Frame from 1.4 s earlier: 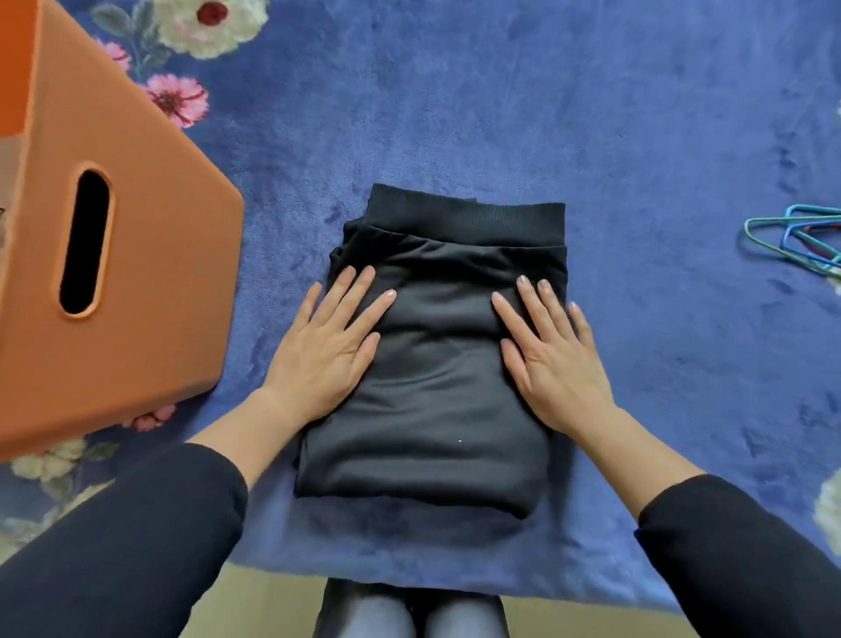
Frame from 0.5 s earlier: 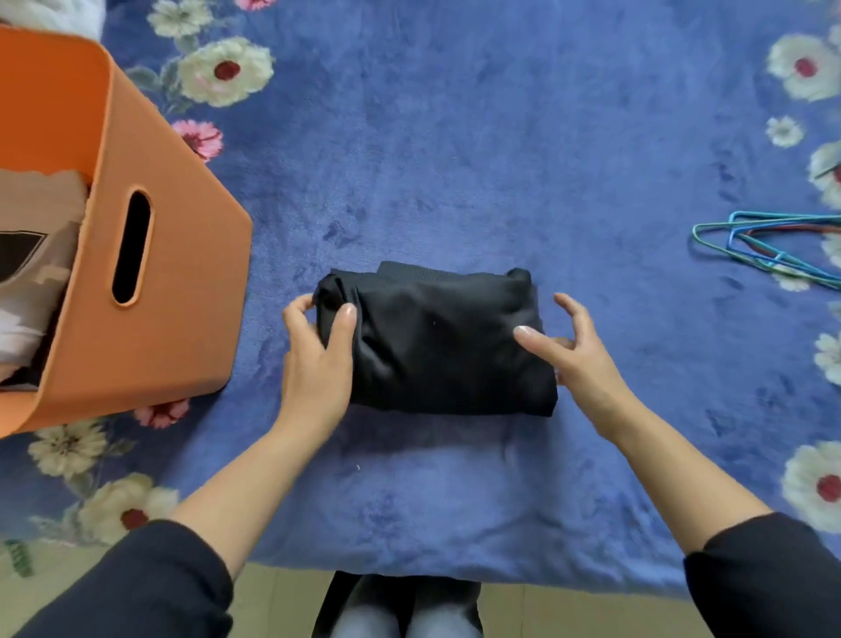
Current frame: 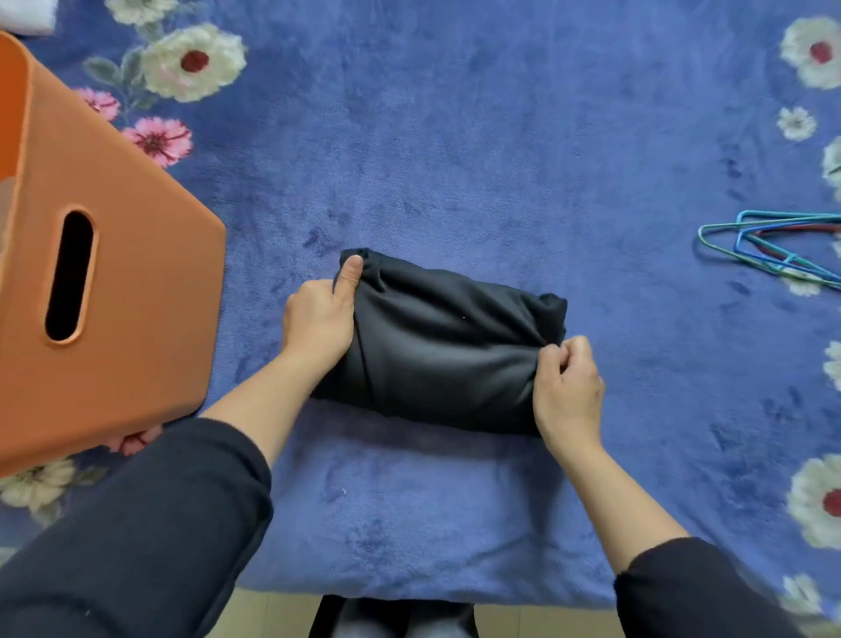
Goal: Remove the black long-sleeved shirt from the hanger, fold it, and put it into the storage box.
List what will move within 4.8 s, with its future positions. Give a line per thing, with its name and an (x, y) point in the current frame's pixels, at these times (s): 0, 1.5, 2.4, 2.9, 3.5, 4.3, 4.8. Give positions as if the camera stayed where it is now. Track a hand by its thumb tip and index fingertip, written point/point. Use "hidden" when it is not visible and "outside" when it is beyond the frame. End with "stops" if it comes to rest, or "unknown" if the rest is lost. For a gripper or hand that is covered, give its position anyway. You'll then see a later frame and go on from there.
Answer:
folded black pants: (444, 349) (439, 326) (432, 333) (453, 354) (484, 401) hidden outside
left hand: (352, 250)/(334, 310) (361, 212)/(341, 265) (296, 316)/(297, 320) (386, 313)/(379, 320) (426, 347)/(414, 344) unknown
right hand: (554, 347)/(560, 366) (513, 258)/(512, 281) (533, 271)/(540, 279) (531, 352)/(527, 346) (529, 409)/(510, 403) unknown

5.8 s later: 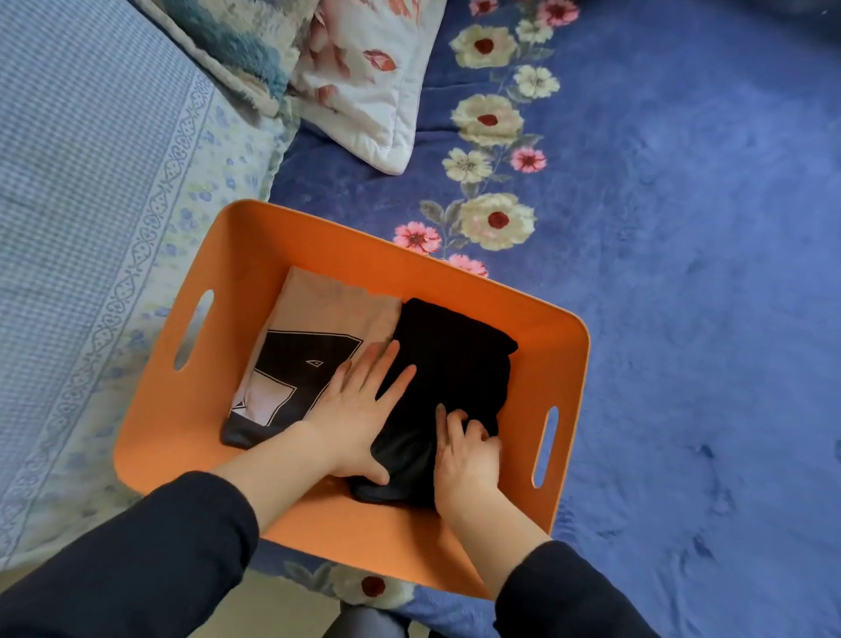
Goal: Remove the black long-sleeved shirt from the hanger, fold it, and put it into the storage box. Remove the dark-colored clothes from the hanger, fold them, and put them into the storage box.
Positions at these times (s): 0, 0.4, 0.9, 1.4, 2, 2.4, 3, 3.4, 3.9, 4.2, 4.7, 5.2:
left hand: (391, 472)/(412, 358) (386, 471)/(422, 358) (384, 460)/(417, 354) (613, 437)/(592, 363) outside outside unknown
right hand: (439, 468)/(444, 396) (464, 479)/(458, 369) (454, 444)/(452, 368) (760, 582)/(728, 515) outside unknown

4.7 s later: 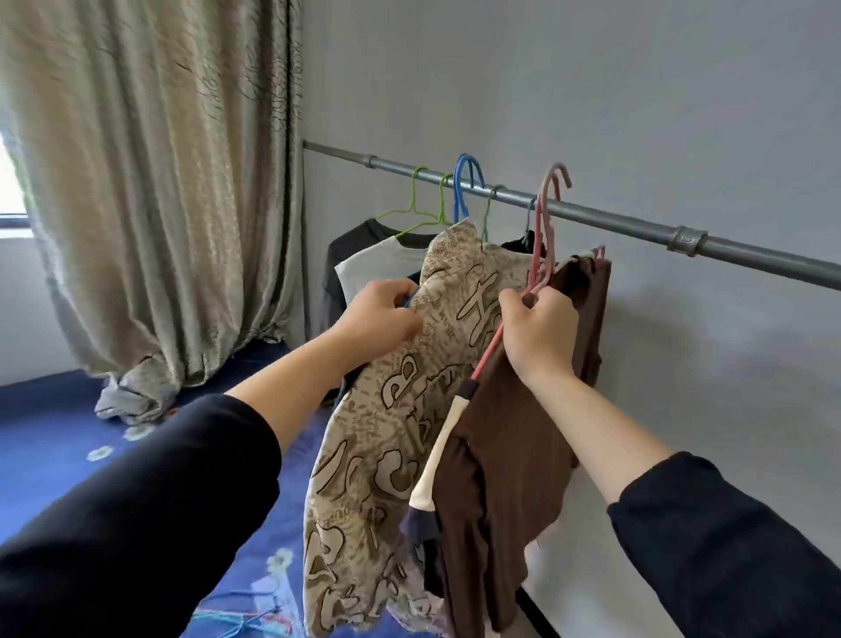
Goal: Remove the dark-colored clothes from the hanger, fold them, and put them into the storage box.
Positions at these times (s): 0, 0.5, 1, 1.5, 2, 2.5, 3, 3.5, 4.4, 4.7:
dark T-shirt: (348, 381) outside hidden outside outside outside outside outside outside outside
blue hanger: (459, 197) outside hidden outside outside outside outside outside outside outside
beige patterned shirt on a hanger: (394, 421) outside hidden outside outside stops
brown and beige tops on pink hangers: (513, 441) (52, 631) outside outside outside stops
left hand: (412, 327)/(423, 320) outside unknown
right hand: (509, 291)/(521, 324) outside unknown

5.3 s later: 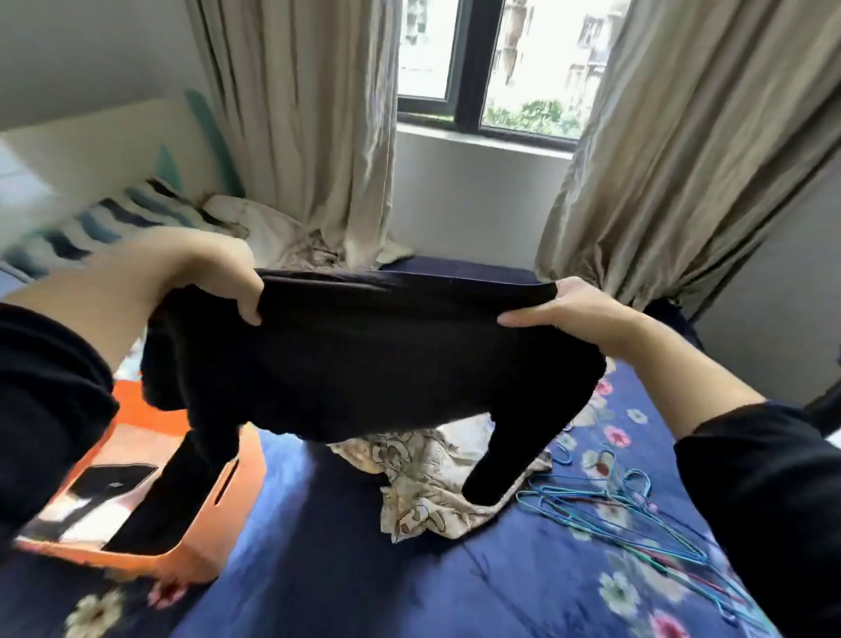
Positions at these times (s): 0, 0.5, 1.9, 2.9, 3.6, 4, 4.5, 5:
dark T-shirt: (374, 362) (411, 397) (401, 500) (400, 524) (423, 527) (426, 533) (422, 527) (413, 506)
left hand: (252, 328)/(238, 310) (261, 220)/(246, 223) (243, 617)/(268, 581) outside outside outside (350, 626)/(360, 614) (296, 553)/(275, 544)
right hand: (500, 326)/(501, 319) (631, 293)/(642, 296) outside/(555, 616) (586, 581)/(579, 591) outside (530, 591)/(528, 582) (472, 633)/(476, 578) (357, 625)/(365, 565)

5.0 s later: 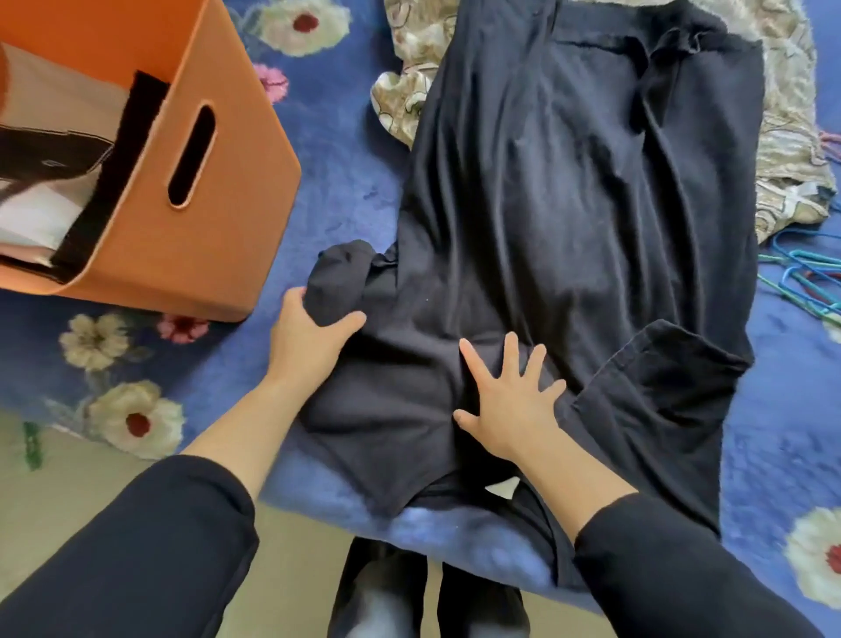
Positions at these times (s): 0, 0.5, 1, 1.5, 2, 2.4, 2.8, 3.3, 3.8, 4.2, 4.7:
dark T-shirt: (565, 263) (549, 249) (545, 252) (562, 250) (553, 270) (559, 293) (571, 295) (567, 359) (615, 244) (576, 225) (588, 209)
left hand: (361, 309)/(328, 292) (267, 289)/(287, 269) (350, 314)/(344, 339) (351, 418)/(357, 350) (312, 436)/(323, 423) (368, 407)/(371, 411) (332, 454)/(317, 446) (372, 523)/(359, 513) (411, 111)/(425, 97) (442, 111)/(427, 79) (500, 29)/(516, 24)
right hand: (454, 406)/(467, 335) (454, 408)/(464, 334) (452, 410)/(463, 336) (433, 343)/(448, 361) (545, 389)/(544, 400) (696, 501)/(693, 551) (725, 548)/(712, 547) (745, 597)/(751, 613) outside (739, 205)/(768, 183) (743, 92)/(744, 87)

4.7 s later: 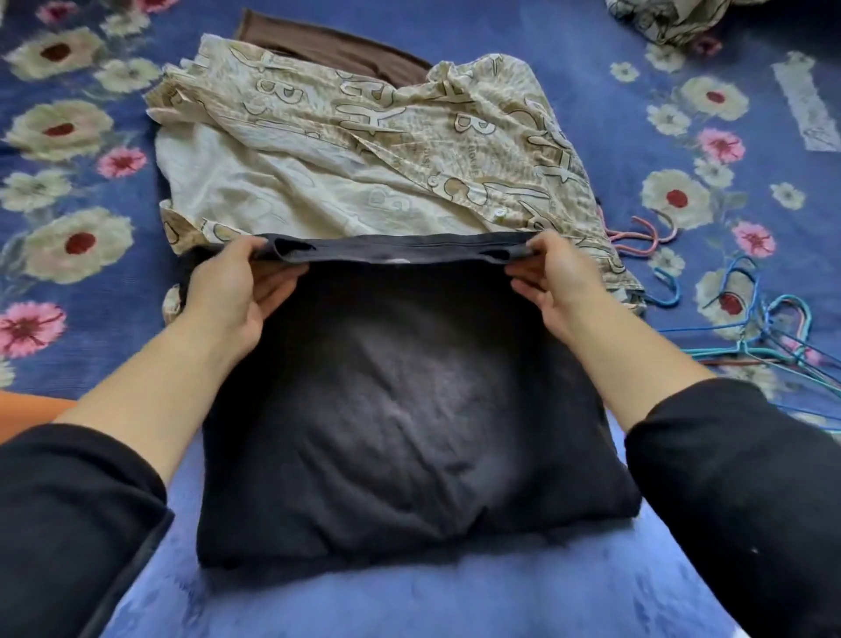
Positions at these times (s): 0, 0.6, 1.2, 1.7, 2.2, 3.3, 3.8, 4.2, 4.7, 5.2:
dark T-shirt: (414, 395) (402, 370) (400, 395) (405, 547) (410, 630) outside outside outside outside outside
left hand: (267, 244)/(278, 241) (283, 458)/(241, 419) (214, 519)/(209, 507) outside outside outside outside/(130, 630) (253, 517)/(240, 521) (168, 504)/(179, 514) (177, 588)/(147, 548)
right hand: (523, 246)/(520, 246) (539, 368)/(543, 346) (592, 476)/(604, 477) outside outside outside outside/(366, 636) (372, 512)/(377, 533) (297, 594)/(304, 522) (326, 568)/(323, 503)

